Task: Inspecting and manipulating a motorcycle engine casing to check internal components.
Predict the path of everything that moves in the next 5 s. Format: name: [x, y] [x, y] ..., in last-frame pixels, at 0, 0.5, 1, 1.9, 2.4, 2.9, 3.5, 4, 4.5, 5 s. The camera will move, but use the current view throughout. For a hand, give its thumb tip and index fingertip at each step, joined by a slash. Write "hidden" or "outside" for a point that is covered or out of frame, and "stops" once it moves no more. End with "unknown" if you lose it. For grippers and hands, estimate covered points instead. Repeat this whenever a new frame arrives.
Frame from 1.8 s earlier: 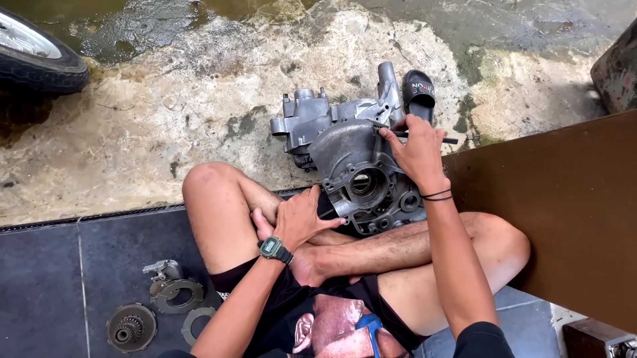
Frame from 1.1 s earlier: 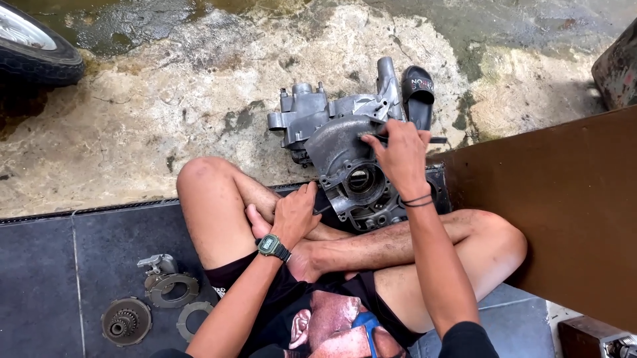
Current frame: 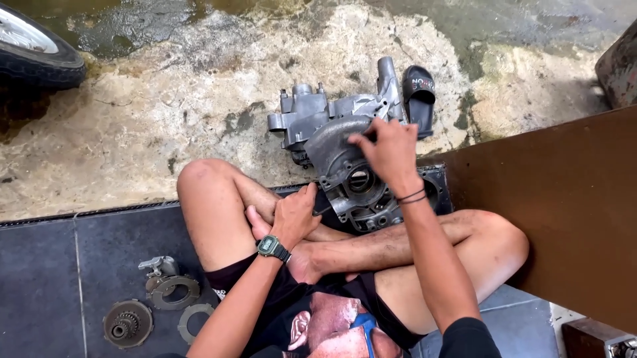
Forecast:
small black-handled wire brush: [390, 135] [363, 152] [367, 143] [394, 128] [353, 149] [372, 134] [374, 151] [368, 151] [402, 138] [396, 143]
right hand: [346, 141]/[368, 136] [321, 162]/[342, 155] [325, 149]/[349, 145] [354, 123]/[376, 126] [313, 150]/[335, 147] [331, 133]/[354, 136] [335, 154]/[355, 152] [328, 154]/[350, 153] [362, 136]/[382, 138] [355, 142]/[375, 143]

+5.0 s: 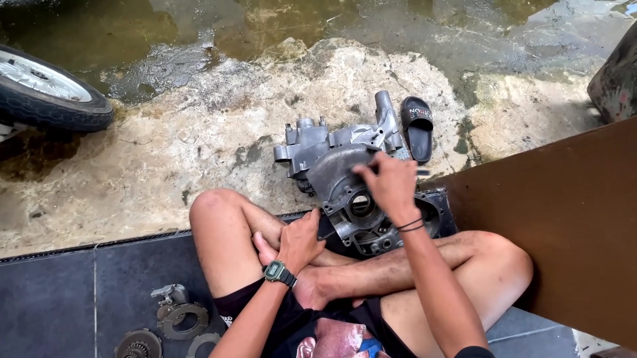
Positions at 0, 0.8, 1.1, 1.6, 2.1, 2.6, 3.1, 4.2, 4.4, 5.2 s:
small black-handled wire brush: [390, 169] [384, 172] [396, 165] [383, 177] [356, 184] [377, 171] [390, 166] [363, 186] [381, 174] [370, 171]
right hand: [352, 169]/[370, 170] [344, 176]/[364, 176] [362, 166]/[381, 169] [346, 178]/[364, 179] [323, 189]/[341, 185] [341, 173]/[360, 172] [353, 166]/[372, 167] [327, 188]/[346, 186] [342, 174]/[361, 175] [332, 172]/[353, 172]

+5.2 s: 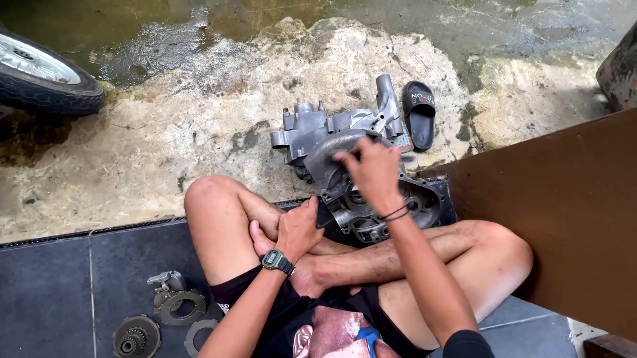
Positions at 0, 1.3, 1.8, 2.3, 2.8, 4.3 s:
small black-handled wire brush: [371, 155] [411, 151] [385, 132] [374, 138] [376, 144] [381, 141]
left hand: [316, 226]/[314, 210] [325, 231]/[315, 212] [341, 231]/[324, 217] [343, 234]/[326, 227] [336, 231]/[322, 224] [343, 202]/[338, 190]
right hand: [332, 156]/[354, 157] [403, 136]/[407, 136] [368, 139]/[385, 128] [360, 143]/[371, 133] [363, 151]/[376, 145] [368, 157]/[390, 155]

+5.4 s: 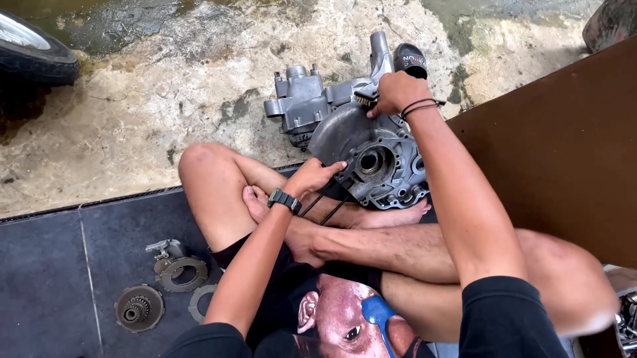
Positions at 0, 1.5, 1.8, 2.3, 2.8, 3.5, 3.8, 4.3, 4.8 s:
small black-handled wire brush: [374, 98] [377, 106] [397, 117] [386, 117] [354, 149] [365, 134] [378, 122] [353, 140] [390, 114]
left hand: [341, 168]/[336, 165] [346, 166]/[327, 154] [338, 170]/[319, 159] [303, 145]/[320, 143] stops
right hand: [371, 117]/[389, 98] [366, 116]/[381, 111] [359, 120]/[377, 114] [348, 123]/[364, 117] [321, 157]/[337, 151] [330, 141]/[351, 134] [335, 130]/[357, 124] [319, 143]/[340, 139] [355, 110]/[377, 111]

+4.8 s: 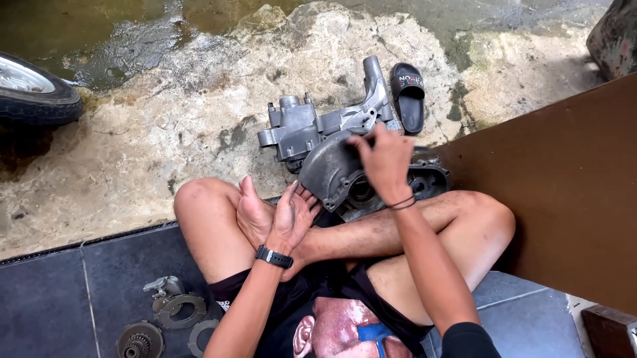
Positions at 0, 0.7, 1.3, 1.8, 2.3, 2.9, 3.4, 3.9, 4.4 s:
small black-handled wire brush: [382, 142] [377, 157] [360, 172] [351, 167] [378, 143] [338, 175] [372, 152] [374, 149] [343, 172]
left hand: [296, 180]/[309, 178] [295, 180]/[306, 180] [296, 181]/[309, 179] [295, 182]/[306, 180] [295, 182]/[309, 177] [292, 180]/[308, 177] [297, 180]/[311, 184] [272, 136]/[260, 147] [269, 143]/[276, 154]
right hand: [346, 140]/[369, 140] [339, 164]/[360, 159] [325, 178]/[346, 170] [314, 173]/[336, 166] [339, 145]/[361, 143] [306, 181]/[326, 175] [332, 155]/[356, 150] [332, 153]/[355, 150] [307, 179]/[331, 171]

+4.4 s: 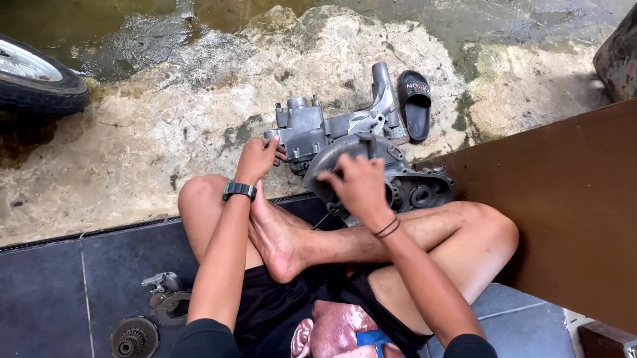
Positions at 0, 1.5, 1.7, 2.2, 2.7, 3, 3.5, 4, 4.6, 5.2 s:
small black-handled wire brush: [352, 173] [368, 164] [381, 160] [359, 173] [398, 154] [387, 160] [388, 158] [353, 182] [394, 151] [364, 175]
left hand: [278, 141]/[285, 152] [281, 152]/[281, 162] [281, 152]/[280, 161] [287, 155]/[285, 168] [285, 154]/[286, 168] [281, 153]/[284, 168] [281, 149]/[282, 164] stops
right hand: [316, 179]/[340, 171] [330, 167]/[355, 163] [343, 162]/[365, 160] [321, 177]/[344, 172] [357, 152]/[380, 153] [345, 160]/[368, 160] [345, 157]/[369, 156] [318, 183]/[340, 179] [352, 150]/[375, 150] [325, 178]/[347, 173]

